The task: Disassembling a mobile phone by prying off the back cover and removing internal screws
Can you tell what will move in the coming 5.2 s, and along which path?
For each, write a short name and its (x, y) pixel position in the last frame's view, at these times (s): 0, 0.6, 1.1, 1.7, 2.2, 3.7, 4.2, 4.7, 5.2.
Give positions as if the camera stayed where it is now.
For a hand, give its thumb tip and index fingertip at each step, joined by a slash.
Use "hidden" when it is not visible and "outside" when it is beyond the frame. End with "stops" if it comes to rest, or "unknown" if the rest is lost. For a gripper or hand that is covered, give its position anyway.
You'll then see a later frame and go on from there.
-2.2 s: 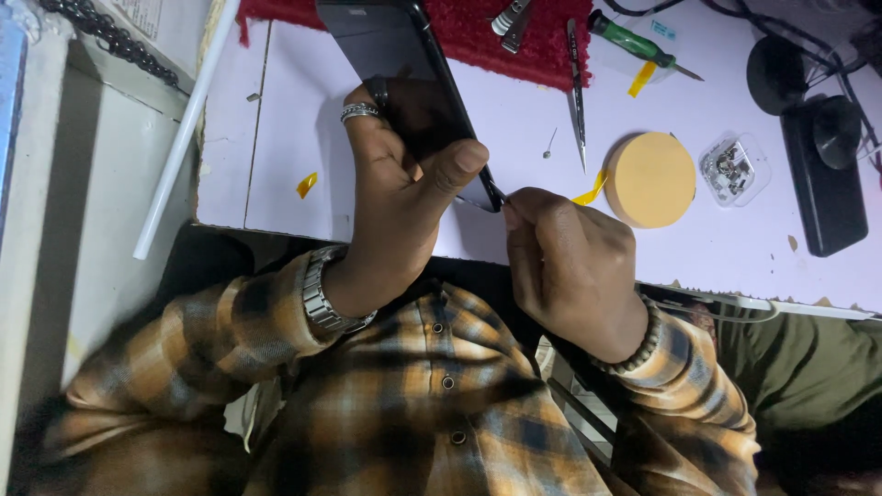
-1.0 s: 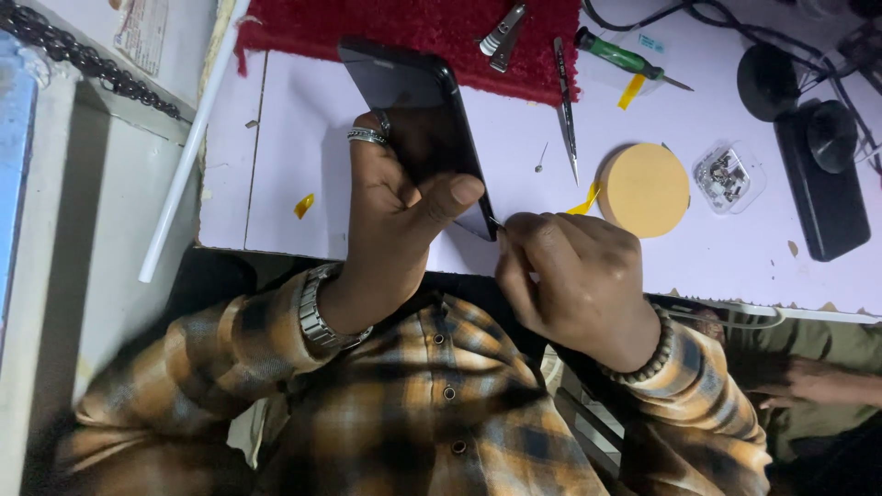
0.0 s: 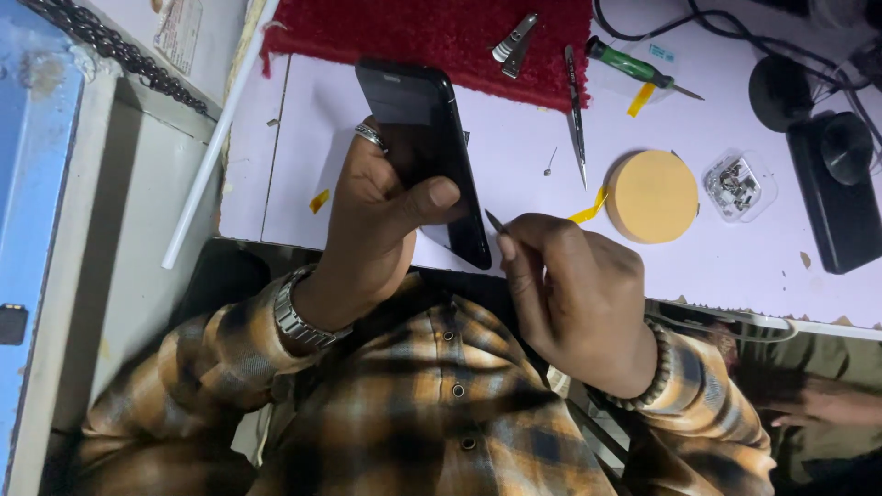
black smartphone: (430, 157) (427, 160) (428, 163) (431, 166) (438, 171) stops
small metal scalpel blade: (496, 223) (489, 226) (489, 224) (496, 223) (501, 220) (496, 242) (494, 235) (494, 225) (495, 225)
left hand: (454, 188)/(424, 128) (458, 197)/(423, 117) (462, 205)/(424, 141) (467, 211)/(420, 142) (474, 219)/(429, 147) (465, 212)/(452, 130) (467, 218)/(430, 139) (468, 217)/(436, 141) (474, 220)/(439, 151)
right hand: (512, 245)/(515, 238) (499, 248)/(502, 236) (529, 231)/(504, 232) (505, 240)/(512, 233) (540, 227)/(513, 225) (507, 266)/(513, 258) (507, 253)/(508, 250) (509, 246)/(513, 239) (513, 241)/(511, 235)

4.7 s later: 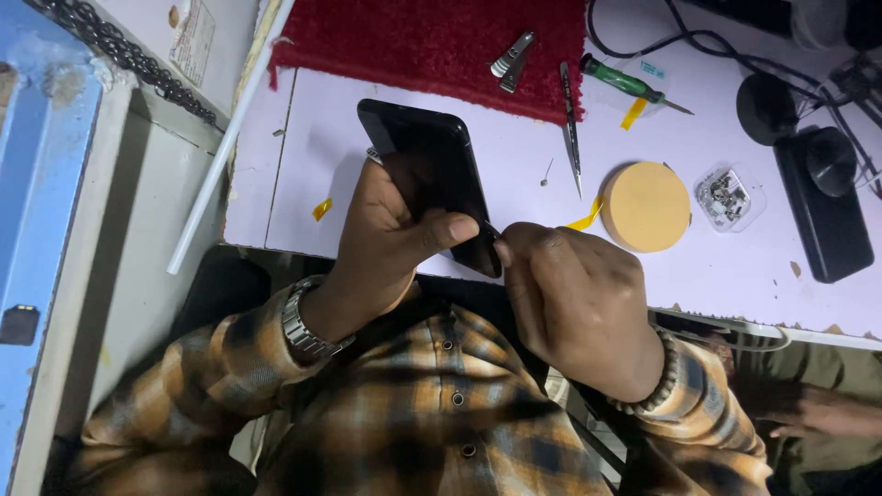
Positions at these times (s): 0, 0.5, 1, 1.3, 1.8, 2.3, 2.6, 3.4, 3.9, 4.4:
black smartphone: (436, 182) (438, 184) (443, 188) (447, 192) (448, 194) (459, 197) (460, 197) (522, 186) (487, 226) (478, 200)
small metal scalpel blade: (493, 231) (494, 231) (500, 229) (503, 232) (503, 227) (516, 217) (539, 197) (632, 150) (696, 207) (545, 253)
left hand: (468, 223)/(437, 151) (473, 227)/(440, 161) (479, 231)/(447, 172) (474, 222)/(461, 183) (475, 225)/(463, 183) (477, 232)/(456, 179) (477, 233)/(459, 175) (509, 234)/(429, 94) (501, 237)/(482, 141) (500, 220)/(472, 117)
right hand: (507, 252)/(511, 245) (512, 247)/(510, 241) (513, 244)/(519, 249) (514, 247)/(519, 249) (527, 235)/(536, 249) (545, 246)/(535, 241) (557, 228)/(545, 197) (558, 207)/(583, 203) (643, 258)/(618, 209) (561, 270)/(569, 266)

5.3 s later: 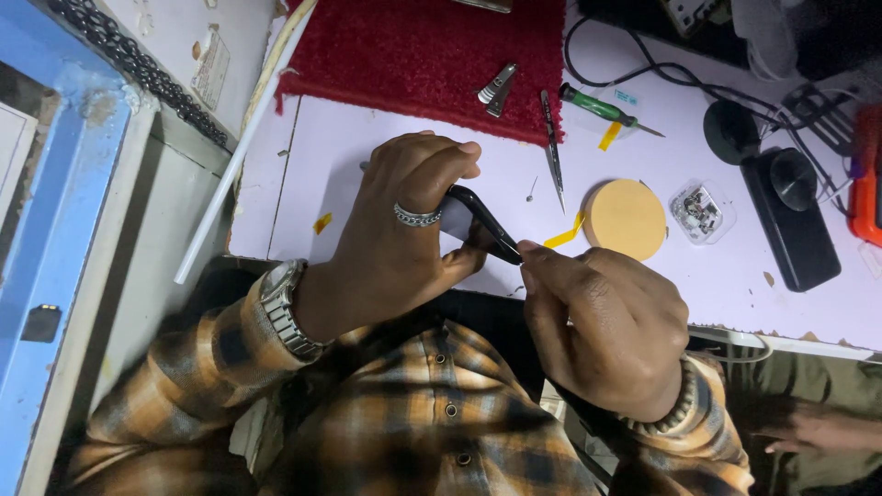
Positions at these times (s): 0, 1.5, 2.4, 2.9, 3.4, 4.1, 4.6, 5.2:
black smartphone: (475, 220) (466, 219) (462, 224) (455, 220) (498, 151) (411, 147) (419, 158) (408, 154)
small metal scalpel blade: (517, 251) hidden hidden (547, 230) (582, 173) (533, 251) (516, 255) (497, 259)
left hand: (476, 238)/(470, 157) (491, 234)/(471, 171) (492, 235)/(478, 183) (506, 198)/(523, 190) (475, 234)/(355, 92) (425, 147)/(416, 133) (444, 161)/(418, 148) (448, 180)/(402, 113)
right hand: (533, 268)/(532, 249) (546, 276)/(521, 242) (529, 262)/(535, 271) (534, 266)/(521, 221) (541, 208)/(565, 181) (539, 281)/(579, 247) (520, 288)/(522, 277) (523, 261)/(512, 255)

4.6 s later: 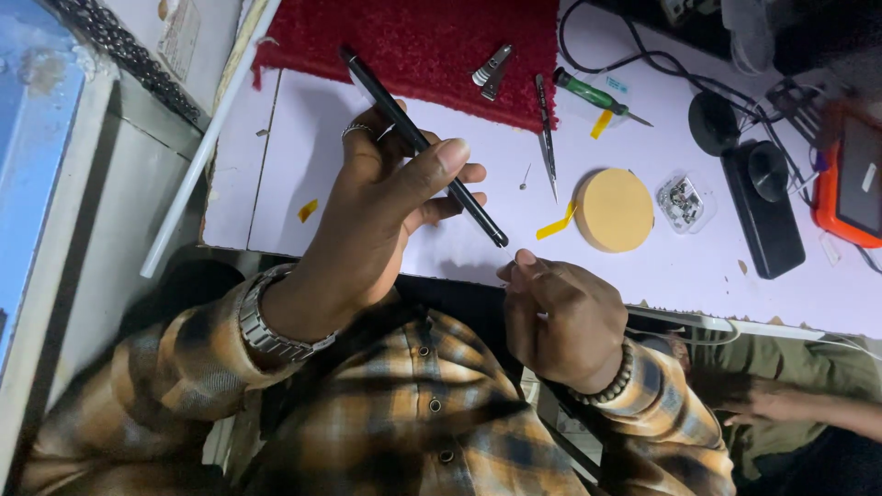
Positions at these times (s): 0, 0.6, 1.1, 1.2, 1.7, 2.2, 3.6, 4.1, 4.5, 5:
black smartphone: (423, 146) (412, 142) (413, 150) (412, 151) (413, 149) (406, 156) (413, 170) stops
small metal scalpel blade: (523, 249) (502, 253) (508, 253) (509, 254) (509, 254) (497, 246) hidden (488, 258) (488, 257) (479, 258)
left hand: (452, 150)/(419, 135) (457, 170)/(403, 97) (466, 183)/(392, 96) (469, 183)/(387, 93) (462, 181)/(392, 104) (463, 181)/(385, 100) (416, 152)/(398, 139) (426, 166)/(397, 147) (435, 177)/(395, 148) (440, 176)/(400, 146)
right hand: (520, 281)/(524, 271) (528, 255)/(519, 249) (521, 261)/(525, 253) (527, 265)/(524, 249) (523, 266)/(523, 258) (527, 245)/(510, 238) (505, 264)/(509, 261) (501, 264)/(504, 267) (500, 266)/(505, 259) (498, 263)/(498, 255)

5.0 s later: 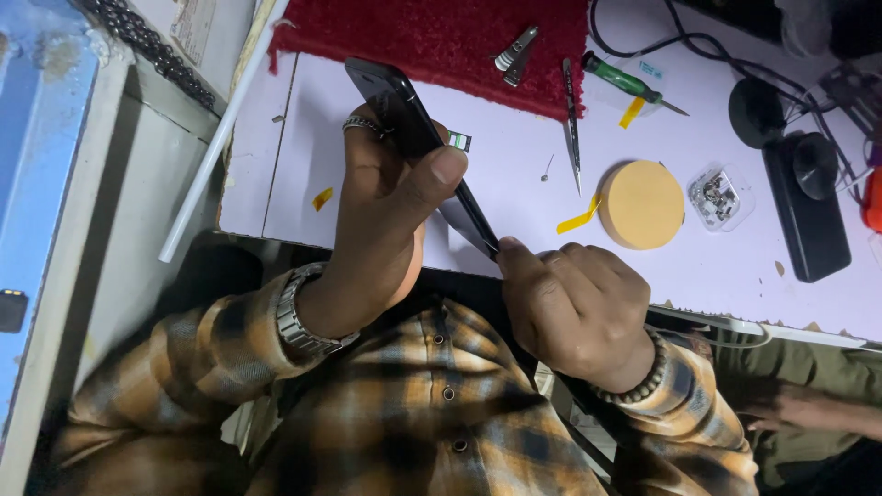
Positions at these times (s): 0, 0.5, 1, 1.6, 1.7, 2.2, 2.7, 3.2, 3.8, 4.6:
black smartphone: (425, 158) (448, 175) (458, 185) (458, 193) (459, 195) (458, 197) (460, 195) (457, 198) (459, 187) (470, 186)
small metal scalpel blade: (493, 249) (500, 237) (501, 233) (508, 241) (510, 240) (511, 239) (513, 238) (513, 246) (557, 169) hidden
left hand: (454, 163)/(414, 130) (445, 178)/(436, 152) (464, 189)/(451, 153) (475, 200)/(448, 168) (473, 202)/(445, 174) (476, 211)/(447, 181) (478, 209)/(445, 191) (488, 231)/(451, 164) (480, 195)/(448, 165) (471, 193)/(473, 114)
right hand: (512, 256)/(513, 247) (511, 244)/(521, 233) (515, 245)/(522, 232) (512, 256)/(523, 248) (514, 256)/(525, 248) (524, 258)/(528, 248) (524, 258)/(531, 251) (522, 259)/(528, 238) (571, 192)/(570, 164) (502, 298)/(490, 205)

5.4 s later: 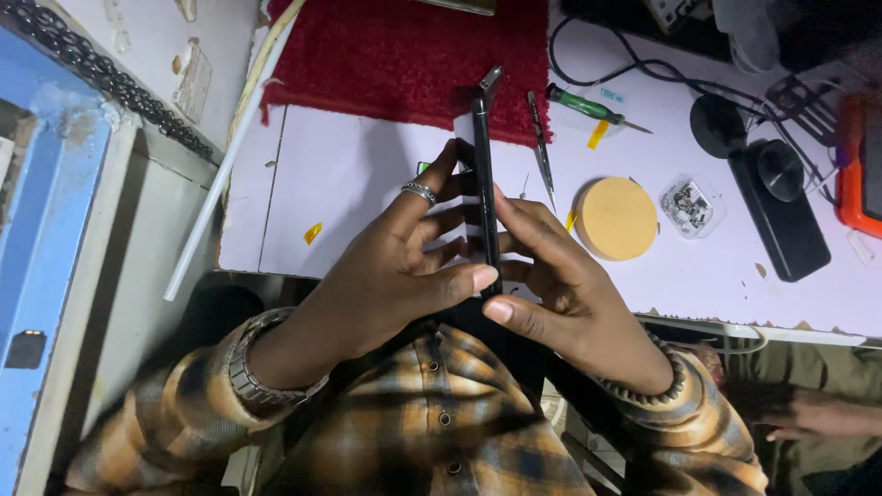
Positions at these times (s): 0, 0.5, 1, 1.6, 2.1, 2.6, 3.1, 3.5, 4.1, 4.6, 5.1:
black smartphone: (485, 197) (480, 200) (472, 204) (474, 206) (474, 203) (433, 182) (446, 193) (441, 186) (467, 217) (466, 221) (461, 225)
small metal scalpel blade: hidden hidden (520, 220) (520, 220) (520, 220) hidden hidden hidden (510, 246) (507, 246) (505, 250)
left hand: (484, 270)/(475, 160) (479, 274)/(475, 153) (466, 268)/(465, 150) (468, 277)/(476, 180) (488, 265)/(456, 139) (471, 252)/(423, 125) (489, 264)/(410, 108) (488, 268)/(399, 109) (505, 288)/(419, 151) (510, 282)/(422, 156) (505, 292)/(412, 157)
right hand: (489, 302)/(488, 194) (480, 298)/(482, 196) (488, 290)/(479, 187) (477, 306)/(486, 200) (483, 302)/(487, 201) (478, 279)/(511, 216) (464, 304)/(502, 237) (487, 318)/(481, 301) (518, 271)/(532, 254) (512, 268)/(524, 254) (512, 263)/(516, 263)

